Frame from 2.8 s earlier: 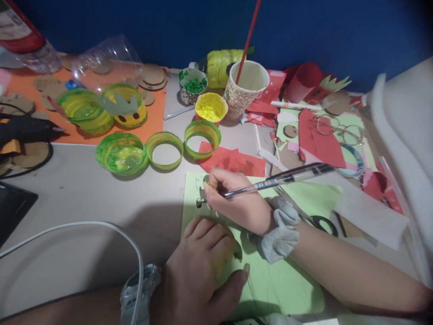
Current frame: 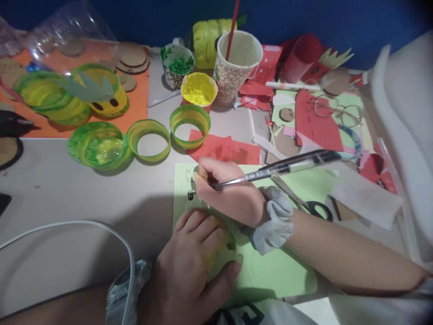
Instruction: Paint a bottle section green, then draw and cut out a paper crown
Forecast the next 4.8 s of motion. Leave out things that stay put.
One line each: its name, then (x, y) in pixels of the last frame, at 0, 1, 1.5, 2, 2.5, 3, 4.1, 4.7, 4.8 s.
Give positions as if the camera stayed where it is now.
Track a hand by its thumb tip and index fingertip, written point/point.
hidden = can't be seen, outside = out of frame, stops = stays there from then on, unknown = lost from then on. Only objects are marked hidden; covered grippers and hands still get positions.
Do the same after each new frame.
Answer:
black and clear gel pen: (265, 172) (265, 169) (263, 174) (270, 172) (253, 175) (247, 173) (249, 175) stops
left hand: (237, 262)/(232, 255) (238, 262)/(231, 255) (239, 260)/(232, 252) (236, 262)/(233, 255) (231, 258)/(233, 252) (220, 252)/(225, 249) (228, 257)/(228, 251) (224, 258)/(234, 250) (224, 258)/(230, 252)

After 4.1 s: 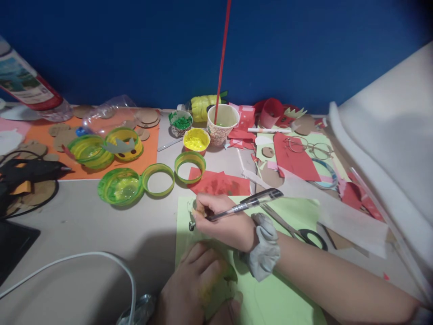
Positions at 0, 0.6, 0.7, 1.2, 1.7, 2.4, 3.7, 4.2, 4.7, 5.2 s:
left hand: (228, 291)/(227, 284) (225, 293)/(233, 282) (225, 293)/(229, 285) (228, 293)/(230, 283) (227, 295)/(229, 287) (229, 294)/(229, 289) (230, 297)/(227, 293) (229, 297)/(227, 291) (230, 298)/(230, 291) (233, 300)/(232, 290)

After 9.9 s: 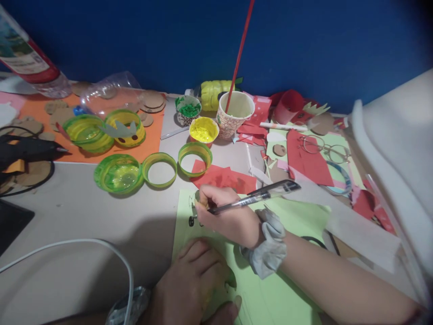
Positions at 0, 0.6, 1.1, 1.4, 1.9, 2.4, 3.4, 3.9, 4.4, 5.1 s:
left hand: (226, 298)/(228, 284) (221, 297)/(226, 287) (227, 297)/(228, 294) (229, 297)/(228, 292) (228, 296)/(228, 296) (226, 300)/(229, 297) (228, 298)/(229, 292) (231, 300)/(229, 293) stops

